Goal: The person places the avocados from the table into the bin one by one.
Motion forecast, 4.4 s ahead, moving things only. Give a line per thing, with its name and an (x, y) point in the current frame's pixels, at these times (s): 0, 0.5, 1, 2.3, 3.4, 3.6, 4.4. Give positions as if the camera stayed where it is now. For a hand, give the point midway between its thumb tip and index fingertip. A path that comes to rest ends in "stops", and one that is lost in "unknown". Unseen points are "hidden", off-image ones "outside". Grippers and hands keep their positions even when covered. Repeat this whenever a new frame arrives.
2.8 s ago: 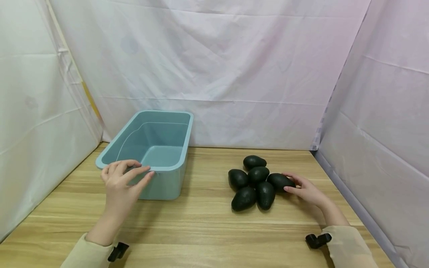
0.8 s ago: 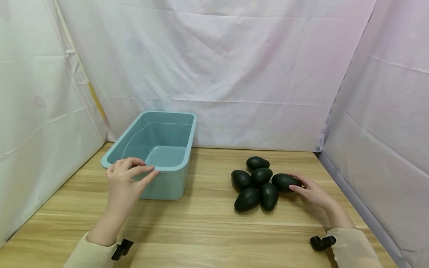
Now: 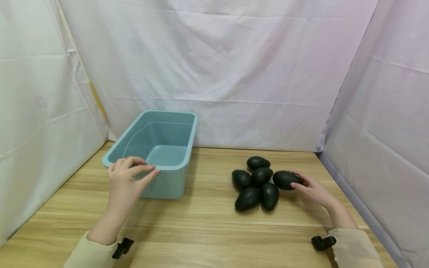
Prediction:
dark green avocado: (288, 180) (289, 177) (289, 175) (282, 164) (268, 156) (265, 154) (254, 148)
right hand: (292, 178) (293, 176) (294, 173) (287, 162) (274, 153) (271, 151) (259, 145)

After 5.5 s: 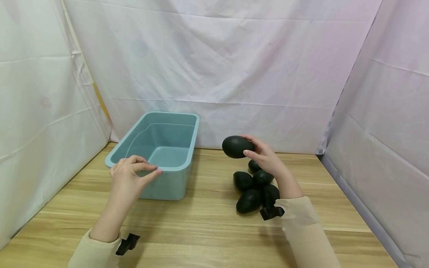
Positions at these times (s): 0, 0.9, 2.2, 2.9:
dark green avocado: (238, 147) (226, 145) (207, 144) (200, 144)
right hand: (242, 144) (228, 141) (209, 141) (201, 141)

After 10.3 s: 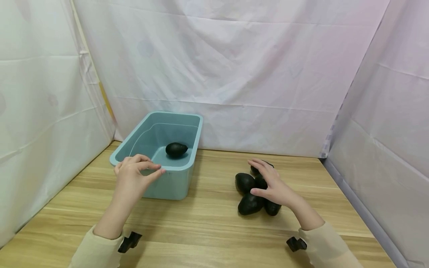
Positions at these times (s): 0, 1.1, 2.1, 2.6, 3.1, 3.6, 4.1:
right hand: (250, 177) (275, 187) (278, 191) (278, 192) (275, 195) (274, 197) (274, 202)

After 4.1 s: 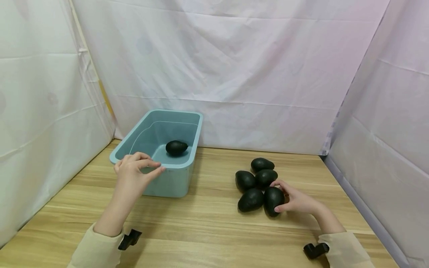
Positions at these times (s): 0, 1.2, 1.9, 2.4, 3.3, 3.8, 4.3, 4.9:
dark green avocado: (274, 202) (275, 196) (274, 192) (274, 189) (272, 177) (265, 172) (258, 168) (249, 159)
right hand: (274, 199) (276, 194) (275, 190) (275, 187) (274, 175) (266, 170) (258, 164) (250, 156)

